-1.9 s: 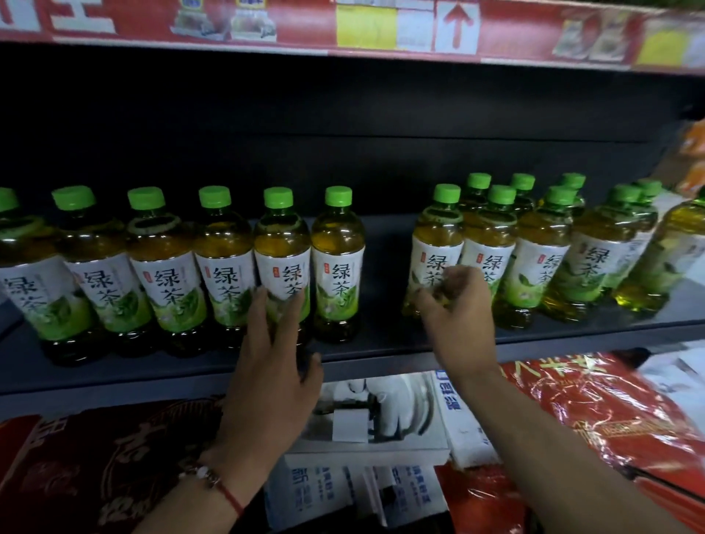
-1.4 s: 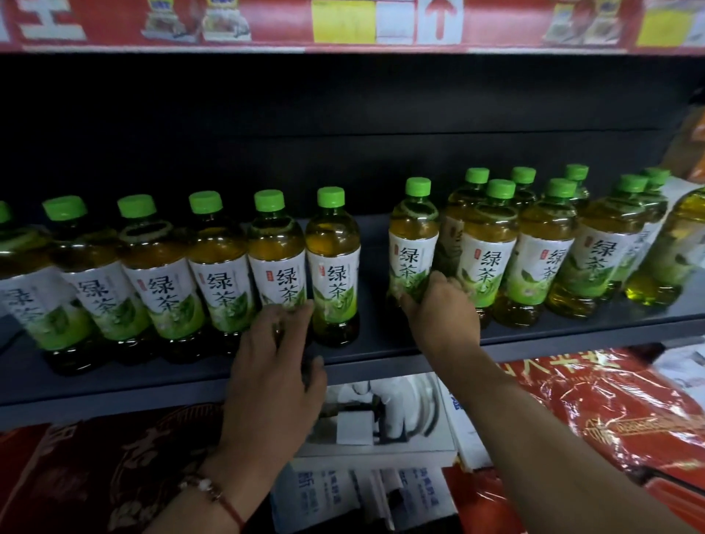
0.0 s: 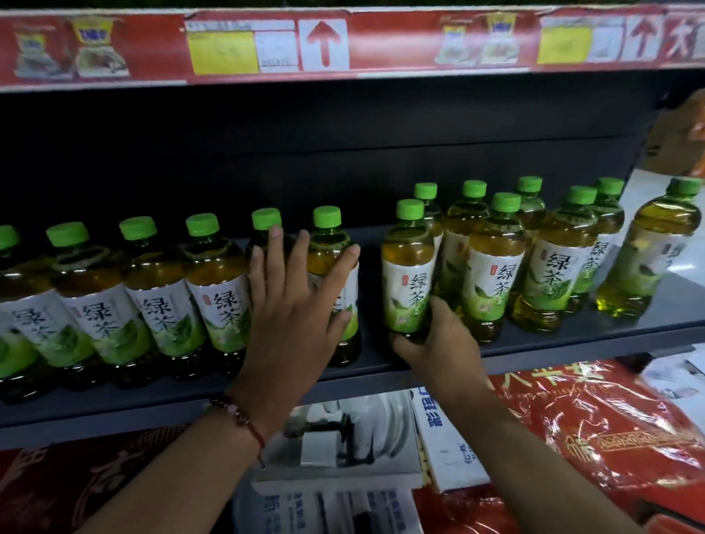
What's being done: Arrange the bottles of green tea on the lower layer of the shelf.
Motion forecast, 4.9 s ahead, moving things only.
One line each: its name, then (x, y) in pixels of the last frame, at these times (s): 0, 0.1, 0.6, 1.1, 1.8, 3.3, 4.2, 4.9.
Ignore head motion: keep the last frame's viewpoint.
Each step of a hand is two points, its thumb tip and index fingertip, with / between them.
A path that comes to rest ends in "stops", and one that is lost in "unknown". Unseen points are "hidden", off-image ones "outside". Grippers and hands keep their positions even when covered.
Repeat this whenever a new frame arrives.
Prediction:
green tea bottle: (407, 275) (389, 277) stops
green tea bottle: (492, 270) (492, 270) (492, 270) (492, 270) (492, 270) (503, 317) (511, 271) (485, 301)
green tea bottle: (431, 237) (431, 237) (431, 237) (420, 249) (444, 278) (493, 237) stops
left hand: (344, 308)/(344, 240) (343, 307)/(343, 242) (388, 289)/(381, 231) (398, 289)/(397, 228) (398, 289)/(400, 228) (538, 352)/(471, 275) (472, 290)/(463, 230) (512, 313)/(475, 260)
right hand: (393, 337)/(415, 302) (376, 342)/(398, 301) (440, 266)/(443, 245) (405, 217)/(437, 198) (429, 240)/(457, 218) (489, 365)/(506, 310) (484, 313)/(503, 284) (538, 275)/(529, 258)

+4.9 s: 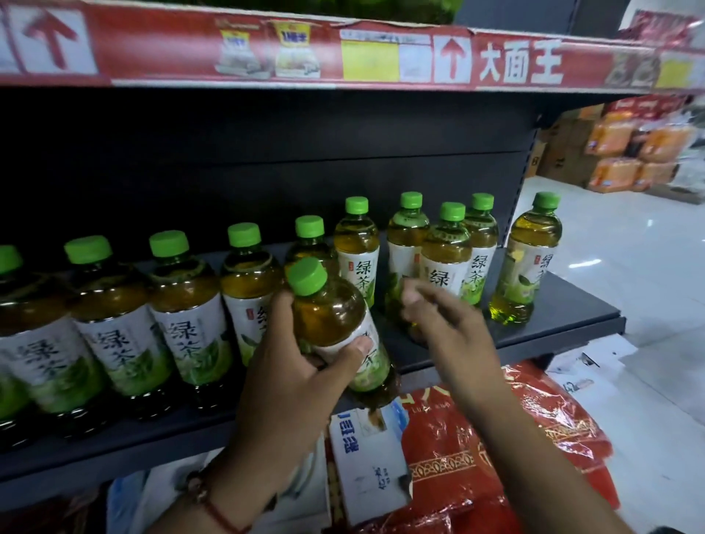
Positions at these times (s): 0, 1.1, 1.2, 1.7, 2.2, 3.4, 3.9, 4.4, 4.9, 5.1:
green tea bottle: (342, 333) (341, 346) (350, 349) (429, 307) (446, 306) (386, 357) (442, 318) (475, 277) (454, 272) (470, 284)
green tea bottle: (445, 268) (445, 268) (445, 268) (448, 276) (479, 264) (523, 250) stops
green tea bottle: (357, 253) (367, 275) (368, 272) (371, 300) stops
green tea bottle: (405, 244) (405, 244) (405, 244) (405, 244) (405, 244) (414, 275) (429, 283) stops
left hand: (371, 343)/(331, 289) (371, 361)/(332, 296) (379, 362)/(339, 299) (456, 322)/(418, 259) (466, 324)/(434, 259) (405, 365)/(370, 316) (472, 329)/(441, 273) (442, 263)/(418, 191) (445, 262)/(423, 194) (466, 257)/(447, 170)
right hand: (395, 301)/(393, 281) (353, 297)/(367, 258) (368, 287)/(373, 261) (428, 321)/(456, 298) (454, 302)/(477, 284) (408, 332)/(422, 309) (442, 400)/(431, 339) (446, 332)/(451, 307) (431, 323)/(451, 288) (468, 300)/(490, 286)

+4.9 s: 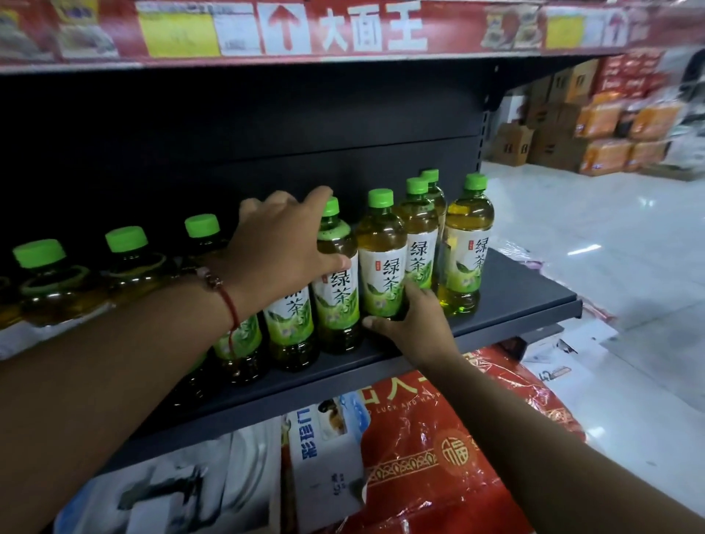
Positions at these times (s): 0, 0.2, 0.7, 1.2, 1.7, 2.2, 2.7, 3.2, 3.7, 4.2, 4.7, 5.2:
green tea bottle: (381, 264) (394, 277) stops
green tea bottle: (419, 240) (419, 240) (419, 240) (425, 242) (438, 254) (434, 269) stops
green tea bottle: (436, 209) (436, 209) (436, 209) (436, 209) (436, 209) (436, 209) (434, 210) (468, 238) (475, 248) stops
green tea bottle: (466, 244) (466, 244) (468, 237) (471, 225) (471, 225) (480, 223) (528, 198) (528, 198) (528, 198) (528, 198) (492, 201) (514, 228)
left hand: (356, 254)/(332, 184) (376, 247)/(349, 157) (407, 253)/(385, 179) (404, 252)/(383, 176) (413, 250)/(386, 164) (467, 242)/(441, 172) (466, 243)/(444, 168) (466, 245)/(440, 171) (463, 243)/(438, 169) (491, 235)/(476, 144) (487, 244)/(477, 163) (485, 244)/(469, 166)
right hand: (362, 320)/(387, 281) (395, 293)/(421, 277) (446, 283)/(466, 264) (407, 290)/(419, 267) (418, 303)/(427, 266) (456, 262)/(466, 246) (416, 265)/(423, 244) (453, 287)/(455, 260) (457, 300)/(461, 270) (500, 261)/(502, 241) (460, 256)/(468, 250) (490, 275)/(494, 261)

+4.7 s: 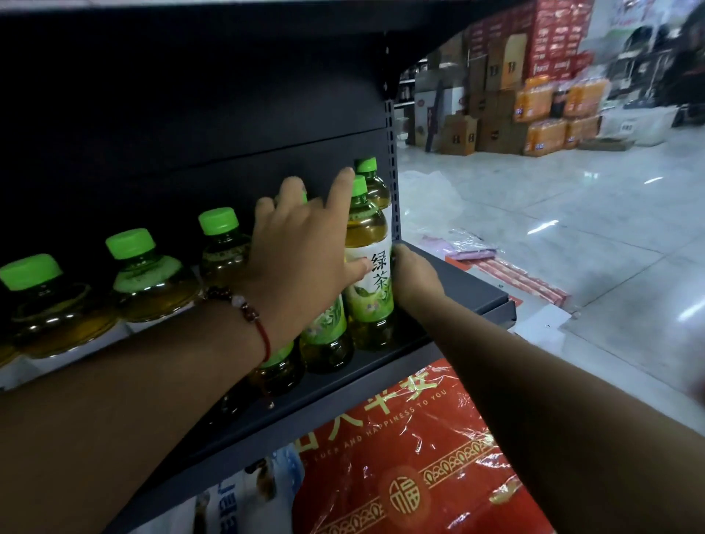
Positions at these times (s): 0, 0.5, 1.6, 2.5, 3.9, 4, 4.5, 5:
green tea bottle: (378, 204) (414, 233) (406, 233) (406, 233) hidden hidden hidden hidden
left hand: (377, 258)/(346, 159) (375, 259)/(338, 164) (96, 350)/(55, 247) outside outside outside outside outside
right hand: (373, 269)/(385, 259) (407, 288)/(413, 269) (279, 253)/(280, 207) outside outside outside outside outside

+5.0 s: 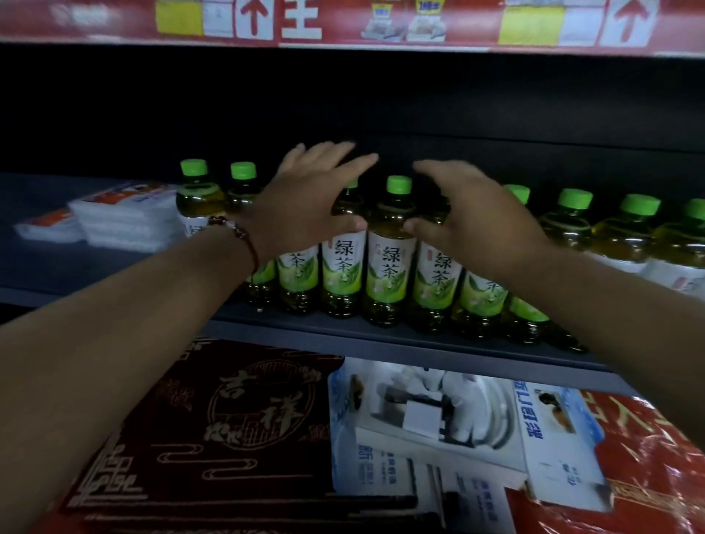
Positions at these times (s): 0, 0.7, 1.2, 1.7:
left hand: (367, 220)/(372, 146) (309, 210)/(310, 154) (244, 182)/(254, 157) (230, 167)/(242, 148)
right hand: (408, 219)/(416, 152) (329, 218)/(332, 165) (266, 212)/(266, 149) (215, 205)/(230, 153)

